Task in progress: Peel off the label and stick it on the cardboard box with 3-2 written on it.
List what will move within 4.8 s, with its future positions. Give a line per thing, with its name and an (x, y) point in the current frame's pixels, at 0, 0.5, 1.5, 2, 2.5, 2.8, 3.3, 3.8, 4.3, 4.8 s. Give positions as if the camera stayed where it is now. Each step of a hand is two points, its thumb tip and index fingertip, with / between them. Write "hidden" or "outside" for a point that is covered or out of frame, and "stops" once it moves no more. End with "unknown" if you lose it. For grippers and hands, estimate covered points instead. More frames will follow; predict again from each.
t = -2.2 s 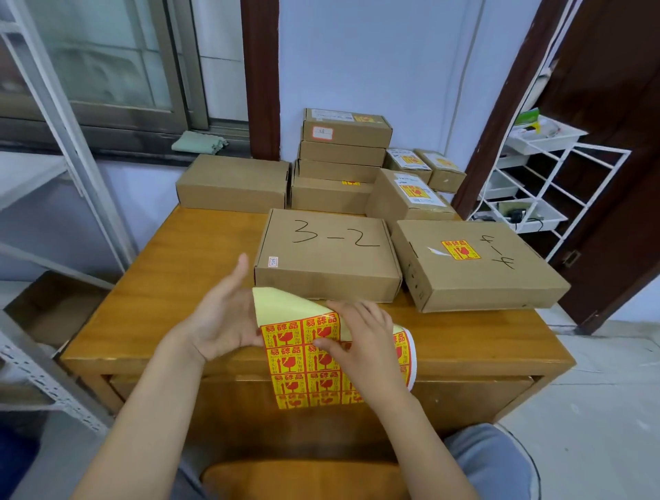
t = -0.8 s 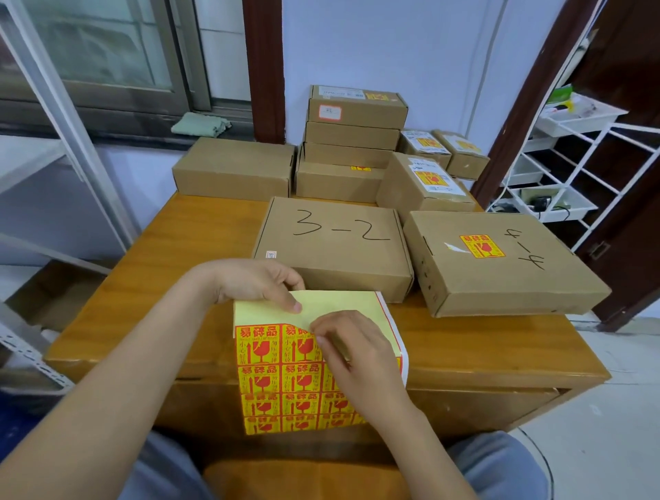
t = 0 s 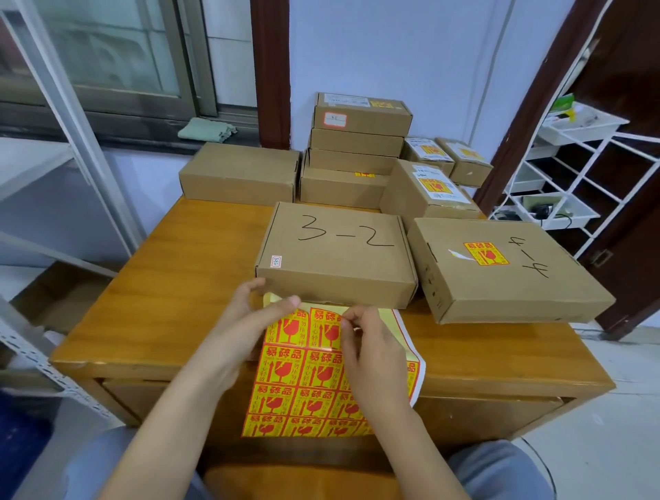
sheet of yellow and red fragile labels: (322, 369) (322, 368) (329, 373) (317, 360) (246, 337) (182, 317) (187, 303) (166, 301) stops
yellow and red fragile label: (327, 329) (320, 335) (326, 326) (356, 308) (374, 294) (367, 293) (350, 274) (344, 248) (346, 228) (339, 230)
yellow and red fragile label: (288, 327) (283, 331) (286, 333) (275, 331) (180, 295) (129, 276) (150, 259) (144, 268) stops
left hand: (299, 297)/(276, 282) (293, 314)/(281, 289) (295, 313)/(295, 316) (284, 316)/(283, 289) (191, 275)/(175, 236) (133, 258)/(113, 236) (148, 244)/(130, 239) (309, 191)/(309, 203) (333, 216)/(333, 217) (326, 212)/(326, 218)
right hand: (338, 321)/(341, 320) (332, 327)/(334, 327) (344, 321)/(346, 323) (366, 304)/(372, 299) (385, 296)/(391, 285) (378, 294)/(384, 284) (369, 270)/(367, 263) (361, 239)/(363, 247) (363, 218)/(363, 219) (353, 222)/(354, 222)

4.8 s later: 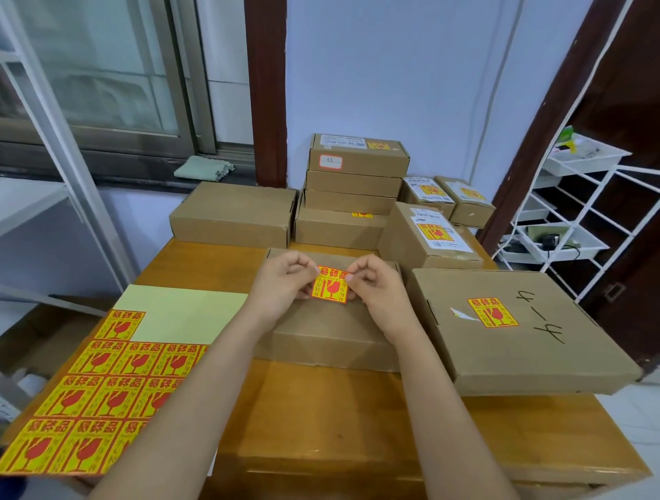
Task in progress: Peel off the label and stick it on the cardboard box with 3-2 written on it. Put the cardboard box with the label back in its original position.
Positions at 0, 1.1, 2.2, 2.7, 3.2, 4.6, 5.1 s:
left hand: (317, 265)/(317, 272) (315, 267)/(316, 280) (315, 276)/(314, 285) (313, 280)/(307, 279) (323, 282)/(326, 279) (283, 268)/(292, 263) (187, 211)/(188, 211)
right hand: (346, 275)/(347, 276) (345, 274)/(341, 279) (344, 284)/(342, 281) (341, 285)/(343, 281) (346, 287)/(324, 280) (351, 283)/(343, 266) (315, 231)/(304, 235)

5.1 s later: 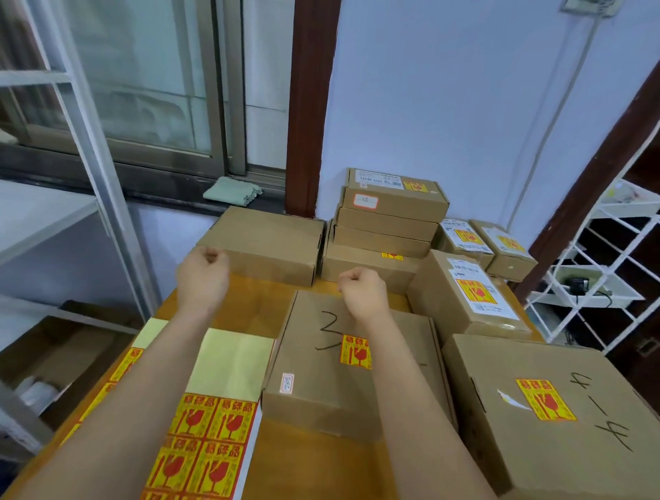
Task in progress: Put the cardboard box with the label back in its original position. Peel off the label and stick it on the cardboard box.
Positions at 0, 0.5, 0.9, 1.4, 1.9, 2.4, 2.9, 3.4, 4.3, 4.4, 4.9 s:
sheet of yellow and red fragile labels: (196, 404) (196, 404) (196, 404) (196, 404) (196, 404) (196, 404) (196, 404) (161, 426) outside outside outside
yellow and red fragile label: (128, 363) (128, 363) (128, 363) (128, 363) (128, 363) (128, 363) (128, 363) (144, 359) (188, 390) (193, 396) (200, 414)
plain flat cardboard box: (263, 245) (266, 241) (257, 233) (303, 261) (351, 362) (358, 370) (365, 416) stops
left hand: (218, 250)/(217, 248) (227, 237)/(190, 234) (192, 228)/(199, 238) (217, 257)/(207, 264) (268, 346)/(263, 324) (281, 336)/(272, 313) (188, 355)/(174, 332) (143, 366)/(125, 377) (182, 413)/(202, 425) (186, 422)/(211, 426) (189, 383)/(212, 408)
right hand: (348, 281)/(334, 282) (307, 260)/(304, 266) (308, 244)/(311, 241) (396, 281)/(398, 282) (430, 372)/(433, 353) (437, 374)/(432, 349) (286, 429)/(268, 425) (212, 474)/(216, 429) (176, 408)/(195, 347) (182, 412)/(197, 351) (178, 438)/(188, 376)

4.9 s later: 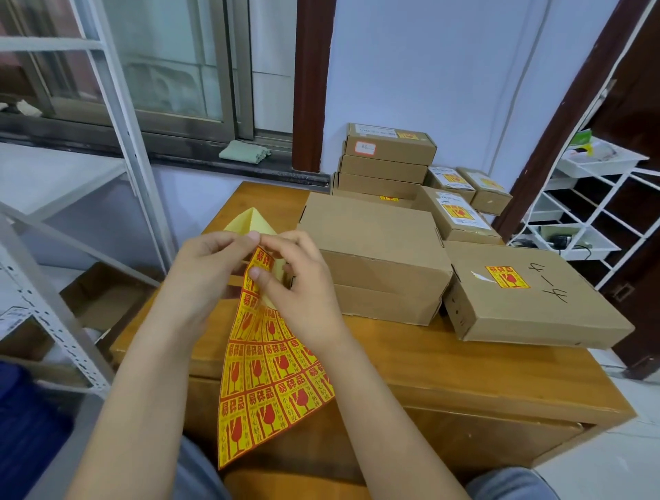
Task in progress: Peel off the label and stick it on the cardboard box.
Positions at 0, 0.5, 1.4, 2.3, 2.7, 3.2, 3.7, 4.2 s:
sheet of yellow and red fragile labels: (268, 335) (275, 335) (275, 335) (282, 335) (282, 330) (277, 328) (264, 317) (256, 316)
yellow and red fragile label: (260, 262) (272, 268) (272, 281) (271, 279) (263, 275) (267, 267) stops
left hand: (256, 229)/(271, 250) (264, 243)/(274, 255) (275, 245)/(276, 269) (247, 240)/(261, 259) (223, 236)/(241, 250) (304, 284)/(267, 273) (254, 278)/(265, 295) (249, 274)/(256, 300)
right hand: (251, 265)/(253, 230) (266, 271)/(264, 248) (275, 274)/(285, 268) (281, 266)/(279, 264) (281, 262)/(278, 260) (274, 253)/(275, 254) (285, 246)/(282, 247) (288, 249)/(284, 253)

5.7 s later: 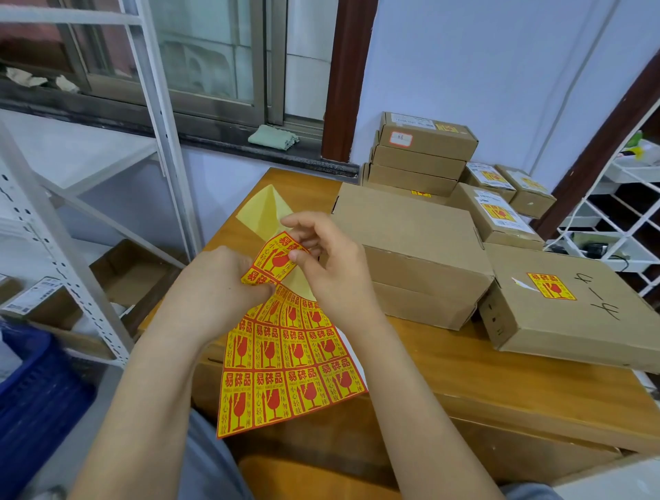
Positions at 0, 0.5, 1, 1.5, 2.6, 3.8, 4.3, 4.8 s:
sheet of yellow and red fragile labels: (280, 318) (279, 316) (254, 311) (239, 307) (230, 298) stops
yellow and red fragile label: (279, 257) (280, 256) (319, 246) (325, 251) (457, 215) (434, 231) (431, 234) (433, 237)
left hand: (277, 278)/(264, 298) (274, 281)/(258, 300) (227, 279)/(222, 279) (223, 274)/(197, 235) (442, 200)/(445, 210) (425, 214)/(418, 230) (422, 213)/(412, 228) (422, 214)/(411, 226)
right hand: (294, 252)/(280, 222) (293, 248)/(276, 221) (327, 237)/(322, 217) (341, 240)/(332, 217) (484, 223)/(486, 204) (452, 227)/(452, 218) (451, 229)/(448, 220) (449, 233)/(447, 221)

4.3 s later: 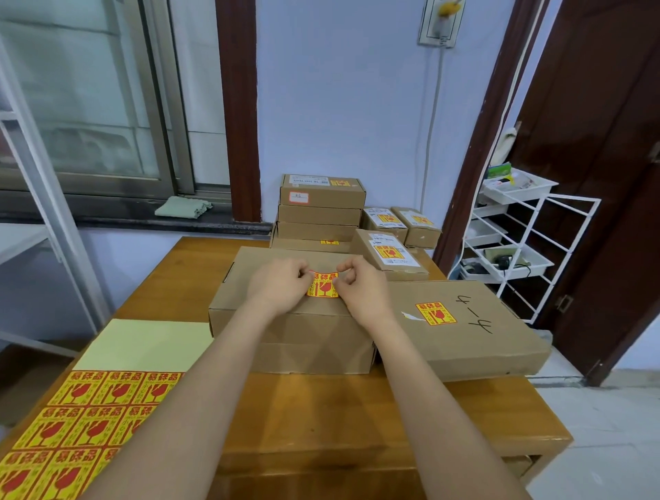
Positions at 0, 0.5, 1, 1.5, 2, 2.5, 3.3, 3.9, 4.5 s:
left hand: (311, 267)/(303, 283) (312, 268)/(304, 280) (311, 271)/(304, 282) (302, 269)/(297, 272) (321, 277)/(315, 285) (313, 275)/(308, 281) (227, 292)/(214, 297) (232, 292)/(221, 298) (199, 297)/(214, 313)
right hand: (339, 277)/(336, 269) (339, 281)/(336, 270) (336, 285)/(335, 271) (351, 279)/(344, 267) (339, 283)/(326, 277) (345, 286)/(332, 278) (364, 307)/(365, 311) (362, 307)/(359, 322) (362, 313)/(359, 313)

